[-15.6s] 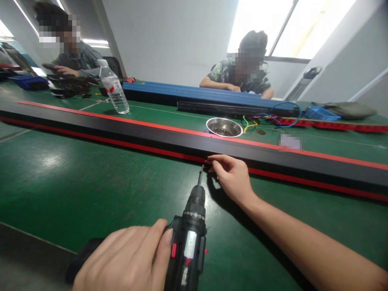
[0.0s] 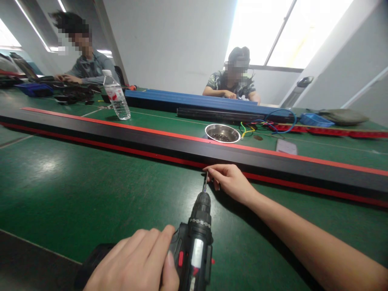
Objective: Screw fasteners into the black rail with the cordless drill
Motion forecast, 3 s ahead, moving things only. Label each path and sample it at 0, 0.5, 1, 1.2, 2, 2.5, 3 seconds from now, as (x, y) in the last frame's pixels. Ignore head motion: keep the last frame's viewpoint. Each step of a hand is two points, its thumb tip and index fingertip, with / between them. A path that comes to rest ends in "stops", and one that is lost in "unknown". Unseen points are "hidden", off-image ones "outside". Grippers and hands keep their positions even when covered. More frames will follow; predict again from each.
right hand: (206, 169)/(202, 173) (210, 165)/(202, 171) (219, 162)/(213, 166) stops

